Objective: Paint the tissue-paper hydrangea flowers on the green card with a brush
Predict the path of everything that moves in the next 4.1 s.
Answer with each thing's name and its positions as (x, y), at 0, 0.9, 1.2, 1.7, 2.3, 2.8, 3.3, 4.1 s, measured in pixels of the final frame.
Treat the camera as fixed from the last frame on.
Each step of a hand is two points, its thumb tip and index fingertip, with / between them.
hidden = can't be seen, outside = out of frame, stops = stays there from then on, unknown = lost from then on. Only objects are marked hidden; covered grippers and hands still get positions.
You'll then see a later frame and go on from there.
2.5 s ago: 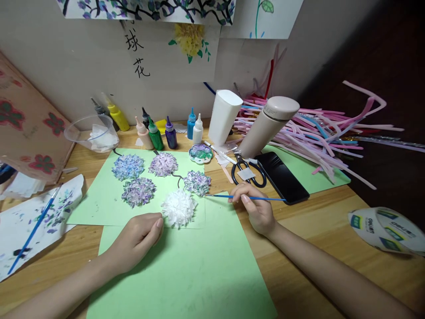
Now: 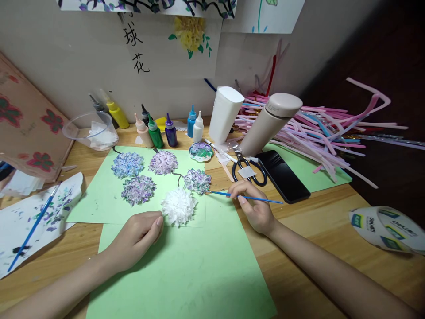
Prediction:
thin blue paintbrush: (245, 197) (248, 157) (219, 142) (229, 137) (223, 150) (238, 160) (244, 215) (238, 213)
right hand: (239, 195)/(232, 200) (244, 154)/(232, 158) (213, 142)/(208, 148) (226, 137)/(217, 141) (221, 151)/(214, 150) (237, 165)/(227, 162) (240, 213)/(231, 214) (233, 212)/(225, 213)

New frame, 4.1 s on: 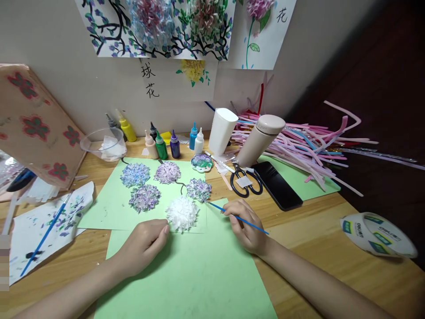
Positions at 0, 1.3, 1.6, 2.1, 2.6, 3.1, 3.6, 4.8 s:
right hand: (232, 217)/(225, 217) (232, 218)/(224, 218) (226, 217)/(217, 214) (227, 217)/(217, 217) (237, 219)/(227, 220) (227, 215)/(218, 214) (229, 213)/(220, 211) (227, 217)/(219, 216)

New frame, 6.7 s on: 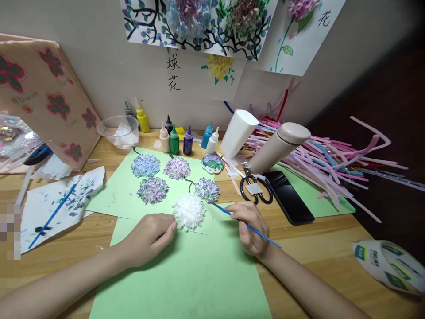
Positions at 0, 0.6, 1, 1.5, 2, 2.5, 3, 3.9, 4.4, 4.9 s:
thin blue paintbrush: (245, 224) (242, 222) (241, 226) (250, 221) (243, 216) (245, 214) (247, 209) (239, 162) stops
right hand: (240, 223)/(230, 221) (237, 219)/(227, 216) (234, 222)/(222, 217) (243, 217)/(232, 214) (239, 214)/(227, 208) (239, 211)/(227, 207) (244, 207)/(231, 204) (237, 160)/(231, 166) stops

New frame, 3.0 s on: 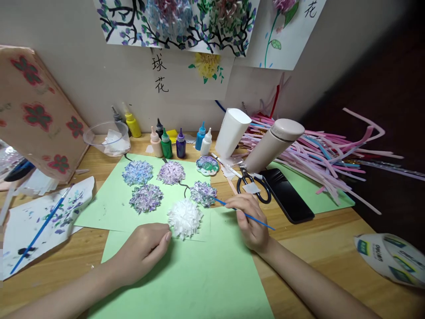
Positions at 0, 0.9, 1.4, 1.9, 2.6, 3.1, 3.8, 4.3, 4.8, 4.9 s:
thin blue paintbrush: (244, 214) (233, 163) (235, 163) (235, 164) (256, 205) (260, 204) (255, 202) (259, 202) (231, 161) (234, 160)
right hand: (240, 211)/(227, 209) (232, 161)/(226, 168) (233, 160)/(227, 168) (231, 160)/(224, 167) (252, 204)/(242, 202) (255, 205)/(245, 199) (253, 202)/(244, 200) (258, 202)/(248, 201) (229, 161)/(223, 163) (229, 159)/(224, 162)

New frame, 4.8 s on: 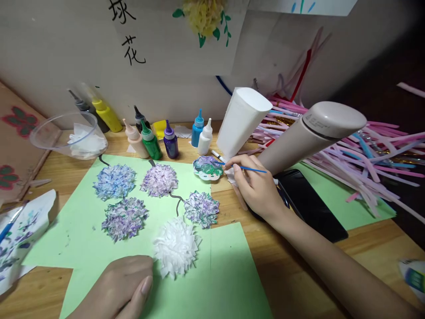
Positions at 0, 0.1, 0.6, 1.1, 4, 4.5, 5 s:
thin blue paintbrush: (239, 167) (244, 166) (264, 204) (264, 203) (242, 165) (245, 167) (299, 249)
right hand: (237, 166)/(228, 169) (237, 163)/(229, 168) (259, 200)/(244, 202) (261, 200)/(250, 207) (238, 164)/(230, 170) (243, 164)/(233, 171) (296, 248)/(278, 256)

